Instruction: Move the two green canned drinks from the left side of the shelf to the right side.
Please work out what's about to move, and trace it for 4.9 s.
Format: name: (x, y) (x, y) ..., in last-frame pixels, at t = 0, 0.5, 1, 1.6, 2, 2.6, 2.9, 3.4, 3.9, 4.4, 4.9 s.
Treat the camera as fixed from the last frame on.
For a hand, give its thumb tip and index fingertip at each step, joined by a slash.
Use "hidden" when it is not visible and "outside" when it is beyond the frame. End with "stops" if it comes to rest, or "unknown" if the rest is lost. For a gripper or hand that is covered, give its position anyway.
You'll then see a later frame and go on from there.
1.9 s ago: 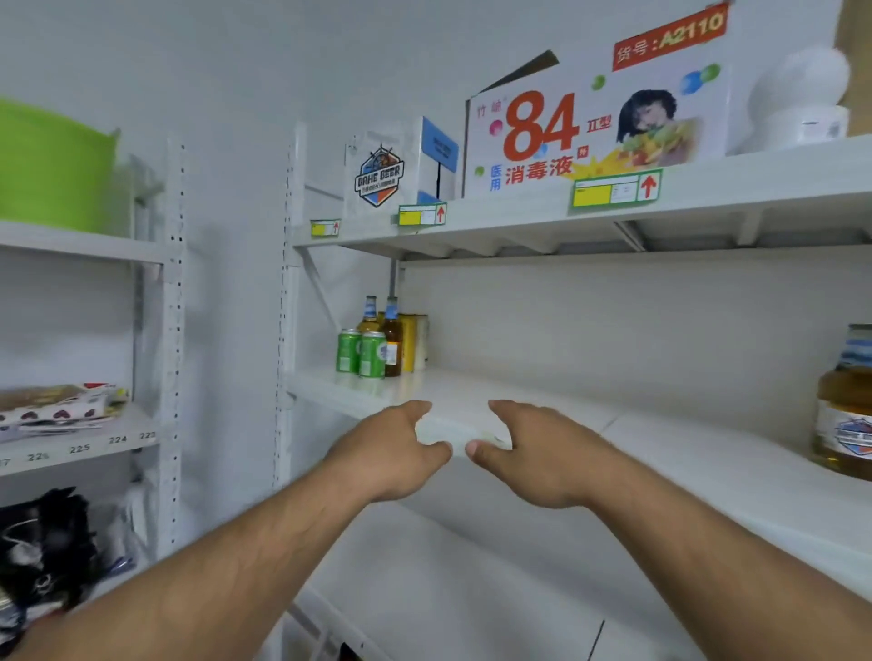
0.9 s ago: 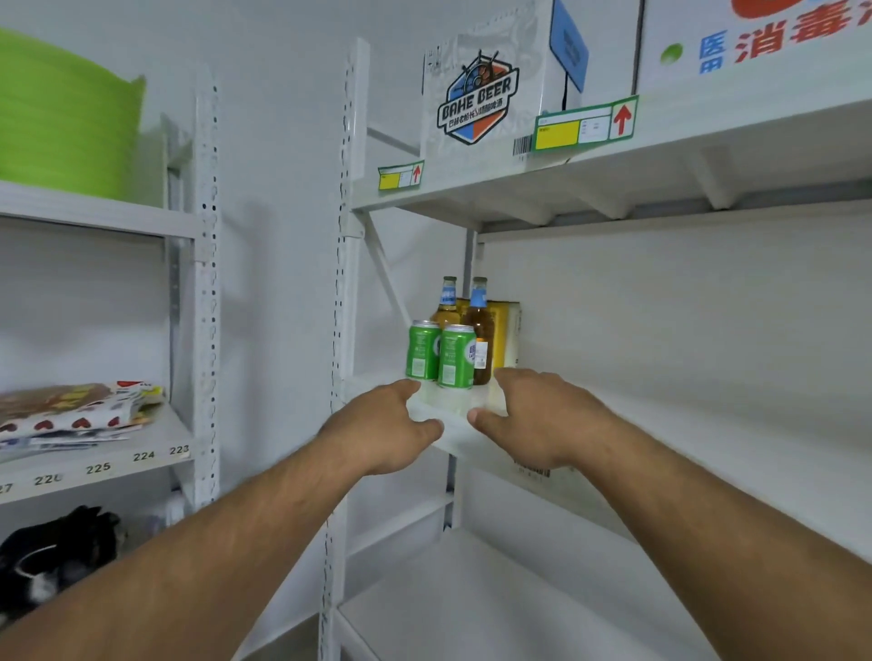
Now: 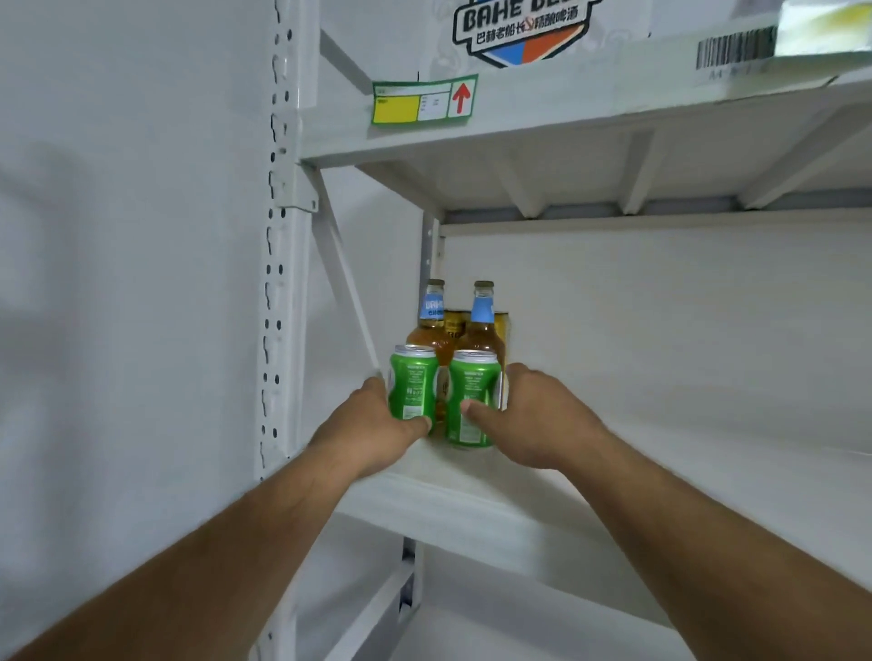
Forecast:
green drink can: (413, 388) (411, 390) (412, 390) (493, 403) (712, 446) outside outside outside outside outside outside
green drink can: (473, 398) (471, 399) (480, 386) (581, 392) outside hidden hidden hidden hidden hidden outside
left hand: (430, 418)/(393, 381) (431, 413)/(411, 389) (432, 409)/(413, 388) (518, 427)/(501, 396) (765, 489)/(694, 444) outside outside outside outside outside outside
right hand: (465, 399)/(491, 395) (444, 368)/(459, 377) (456, 355)/(481, 363) (554, 352)/(587, 369) (852, 384)/outside unknown

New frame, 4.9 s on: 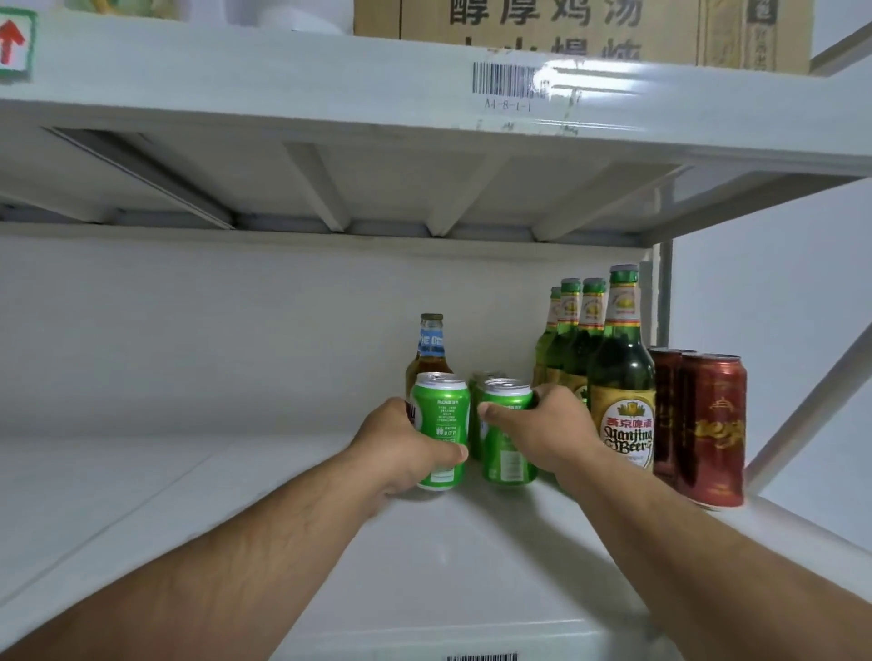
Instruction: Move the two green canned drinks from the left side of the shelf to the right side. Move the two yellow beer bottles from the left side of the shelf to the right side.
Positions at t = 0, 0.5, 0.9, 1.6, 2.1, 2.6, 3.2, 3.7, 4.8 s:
green drink can: (440, 431) (439, 440) (445, 444) (511, 459) (527, 460) (526, 449) stops
green drink can: (507, 432) (508, 436) (506, 437) (503, 414) stops
left hand: (469, 455)/(437, 422) (465, 466)/(445, 436) (472, 470)/(450, 438) (542, 496)/(511, 456) (565, 491)/(522, 454) (413, 489)/(374, 429) outside unknown
right hand: (478, 404)/(501, 410) (482, 411)/(499, 420) (481, 413)/(499, 421) (556, 469)/(604, 478) (566, 507)/(587, 496) (445, 525)/(444, 444) outside unknown

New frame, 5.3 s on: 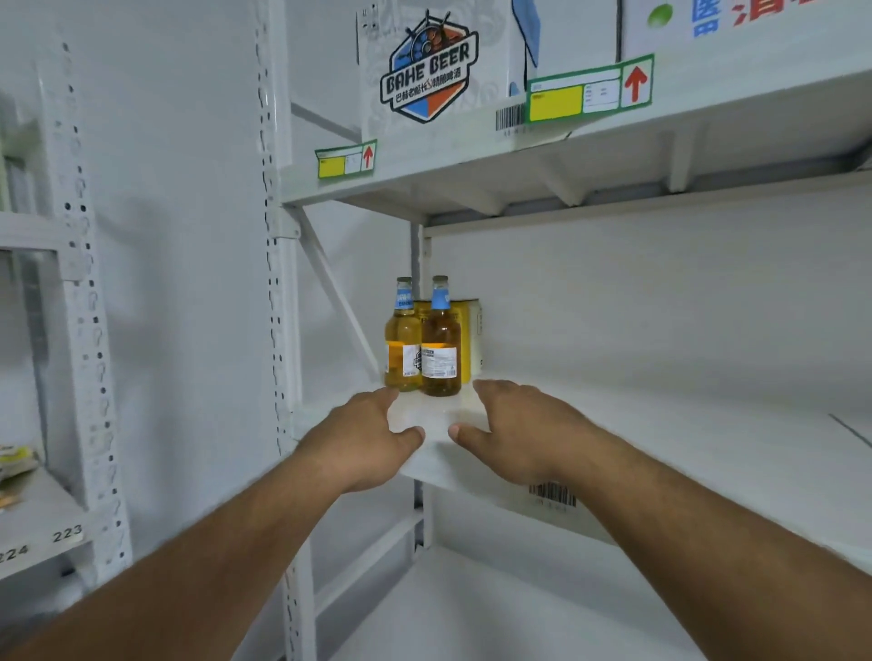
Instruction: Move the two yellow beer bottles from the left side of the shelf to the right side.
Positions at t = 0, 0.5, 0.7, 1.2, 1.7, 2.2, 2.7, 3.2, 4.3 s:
yellow beer bottle with blue neck label: (403, 343) (403, 343) (403, 343) (403, 343) (404, 344) (407, 344) (419, 339) (505, 342) outside
yellow beer bottle with blue neck label: (440, 346) (440, 346) (440, 346) (440, 346) (438, 345) (439, 345) (466, 328) (579, 345) hidden
left hand: (425, 419)/(397, 377) (379, 397)/(367, 364) (387, 390)/(376, 361) (400, 363)/(377, 342) (419, 368)/(406, 354) (416, 368)/(400, 351) (424, 365)/(421, 347) (509, 384)/(511, 353) outside
right hand: (447, 424)/(472, 380) (399, 396)/(433, 368) (408, 382)/(431, 358) (417, 347)/(444, 341) (415, 328)/(432, 331) (421, 330)/(443, 334) (445, 310)/(479, 315) (552, 314)/(623, 317) unknown

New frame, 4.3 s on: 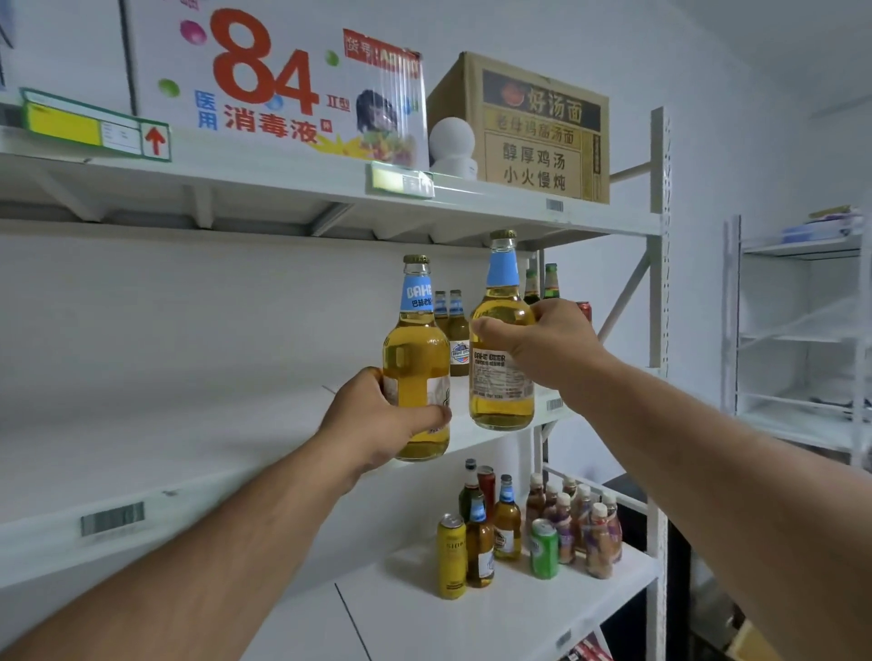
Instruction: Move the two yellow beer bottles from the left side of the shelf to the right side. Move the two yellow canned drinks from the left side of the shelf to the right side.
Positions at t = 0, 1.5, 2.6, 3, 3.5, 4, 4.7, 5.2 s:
yellow beer bottle with blue neck label: (416, 371) (454, 333) (469, 336) (489, 342) stops
yellow beer bottle with blue neck label: (501, 345) (476, 340) (468, 333) stops
left hand: (452, 408)/(411, 380) (476, 351)/(450, 339) (500, 354)/(468, 344) (521, 360)/(488, 349) (517, 365)/(489, 356) (439, 386)/(397, 357) (15, 630)/outside outside
right hand: (472, 319)/(498, 330) (458, 330)/(470, 333) (511, 340)/(512, 334) (527, 353)/(525, 337) (537, 359)/(527, 329) (494, 371)/(468, 336) (112, 568)/(112, 478) outside

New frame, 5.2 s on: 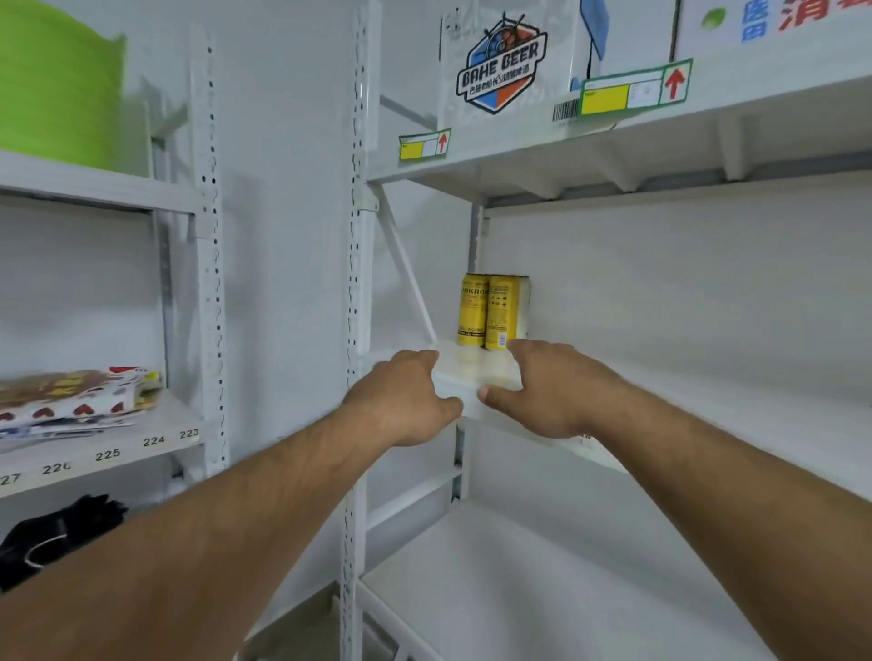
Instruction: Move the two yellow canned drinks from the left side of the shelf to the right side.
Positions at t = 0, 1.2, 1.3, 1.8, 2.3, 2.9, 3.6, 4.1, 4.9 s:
tall yellow Sidkron can: (473, 309) (473, 309) (473, 309) (473, 309) (473, 310) (473, 308) (520, 305) (694, 334) outside
tall yellow Sidkron can: (501, 312) (501, 312) (501, 312) (501, 312) (500, 313) (507, 306) (575, 295) (813, 317) outside
left hand: (462, 395)/(434, 341) (458, 331)/(455, 316) (457, 327)/(456, 318) (482, 328)/(473, 316) (484, 332)/(480, 319) (484, 329)/(480, 316) (528, 332)/(530, 315) (733, 383)/(713, 348) outside
right hand: (479, 385)/(506, 346) (470, 325)/(503, 319) (472, 316)/(507, 310) (489, 293)/(522, 296) (484, 294)/(496, 301) (490, 284)/(507, 291) (553, 265)/(574, 274) (769, 261)/(805, 273) outside

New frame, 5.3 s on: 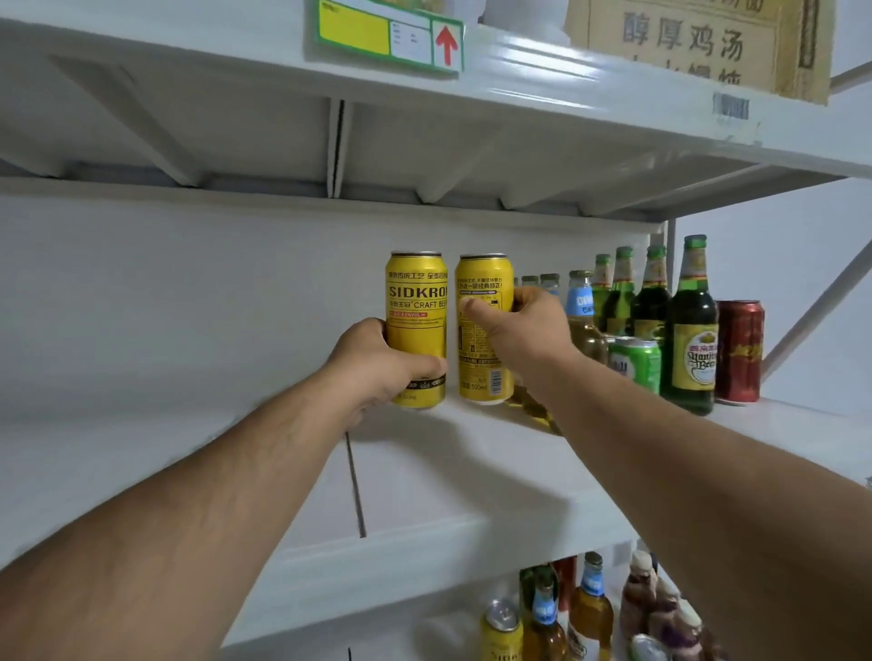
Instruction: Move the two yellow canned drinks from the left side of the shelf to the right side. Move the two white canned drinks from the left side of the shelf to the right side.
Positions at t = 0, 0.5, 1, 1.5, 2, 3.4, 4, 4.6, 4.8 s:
tall yellow Sidkron can: (416, 330) (419, 317) (423, 342) (420, 348) (423, 350) (473, 354) (471, 351) (471, 351) hidden
tall yellow Sidkron can: (485, 328) (464, 332) (462, 349) (461, 349) (467, 347) hidden hidden hidden hidden
left hand: (450, 367)/(420, 340) (446, 343)/(418, 329) (447, 369)/(424, 353) (448, 375)/(421, 359) (452, 376)/(424, 360) (496, 384)/(465, 365) (418, 401)/(380, 352) outside unknown
right hand: (460, 297)/(476, 304) (447, 304)/(466, 310) (443, 326)/(464, 330) (454, 351)/(468, 338) (467, 343)/(481, 335) (497, 396)/(492, 380) (477, 404)/(470, 380) outside/(67, 455) outside

